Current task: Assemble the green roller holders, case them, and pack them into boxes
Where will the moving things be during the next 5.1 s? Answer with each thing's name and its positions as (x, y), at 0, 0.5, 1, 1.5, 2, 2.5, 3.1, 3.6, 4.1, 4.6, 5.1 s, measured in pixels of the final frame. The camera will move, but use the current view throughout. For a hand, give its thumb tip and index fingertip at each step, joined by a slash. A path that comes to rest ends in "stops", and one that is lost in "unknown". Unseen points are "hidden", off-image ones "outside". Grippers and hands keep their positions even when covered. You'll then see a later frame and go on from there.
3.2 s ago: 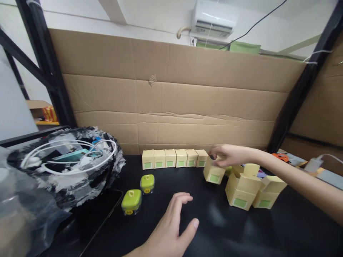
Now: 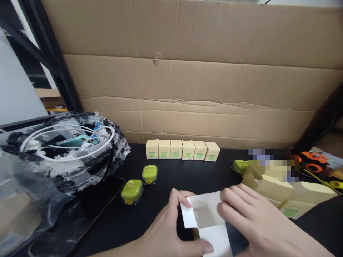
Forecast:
pale yellow carton with green label: (208, 220) (207, 221) (206, 222) (205, 229) (208, 228) (208, 220) (206, 215) (207, 216) (200, 209) (151, 160) (150, 159)
green-lidded roller holder case: (150, 174) (150, 174) (150, 175) (207, 204) (206, 210) (208, 213) hidden hidden hidden hidden hidden
left hand: (209, 251)/(187, 211) (204, 237)/(185, 208) (202, 236)/(185, 209) (203, 236)/(187, 209) (203, 235)/(190, 206) (185, 216)/(193, 204) (201, 230)/(193, 195) (201, 231)/(202, 197) (194, 227)/(187, 198) outside/(198, 254) (198, 247)/(199, 234)
right hand: (220, 253)/(222, 224) (197, 196)/(214, 195) (155, 184)/(146, 173) (216, 215)/(206, 188) (213, 226)/(198, 205) (228, 244)/(226, 221) (210, 197)/(204, 195) (208, 197)/(202, 197) (203, 215)/(203, 201) (152, 162)/(152, 154) (225, 192)/(223, 161)

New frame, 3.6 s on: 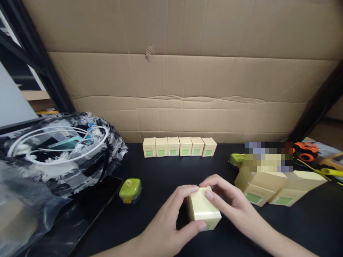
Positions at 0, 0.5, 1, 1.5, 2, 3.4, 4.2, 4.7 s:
pale yellow carton with green label: (204, 209) (198, 203) (148, 159) stops
pale yellow carton with green label: (260, 186) (260, 186) (260, 186) (260, 186) (220, 202) (198, 217) (200, 218) (203, 218)
green-lidded roller holder case: (131, 191) (131, 191) (131, 191) (131, 191) (131, 191) (131, 191) (157, 179) (200, 203)
left hand: (200, 224)/(199, 192) (192, 221)/(184, 193) (203, 250)/(196, 246) (197, 240)/(197, 227) (192, 228)/(200, 198) (205, 237)/(179, 208) (198, 224)/(189, 197) (201, 227)/(182, 208)
right hand: (205, 191)/(200, 191) (201, 208)/(200, 195) (149, 160)/(149, 152) (222, 185)/(219, 156) (223, 199)/(229, 202) (218, 239)/(226, 219) (155, 200)/(150, 172) (205, 222)/(194, 205)

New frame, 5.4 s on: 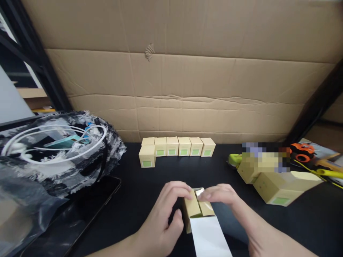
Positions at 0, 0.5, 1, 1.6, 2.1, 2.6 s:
pale yellow carton with green label: (199, 211) (200, 211) (201, 213) (171, 169) (160, 156) (162, 155)
left hand: (178, 211)/(193, 207) (198, 221)/(191, 204) (198, 223)/(198, 196) (189, 227)/(203, 213) (191, 235)/(204, 238) (192, 236)/(204, 243)
right hand: outside/(208, 202) (202, 187)/(200, 196) (197, 186)/(196, 188) (175, 174)/(175, 162) (163, 161)/(164, 147) (287, 184)/(287, 168)

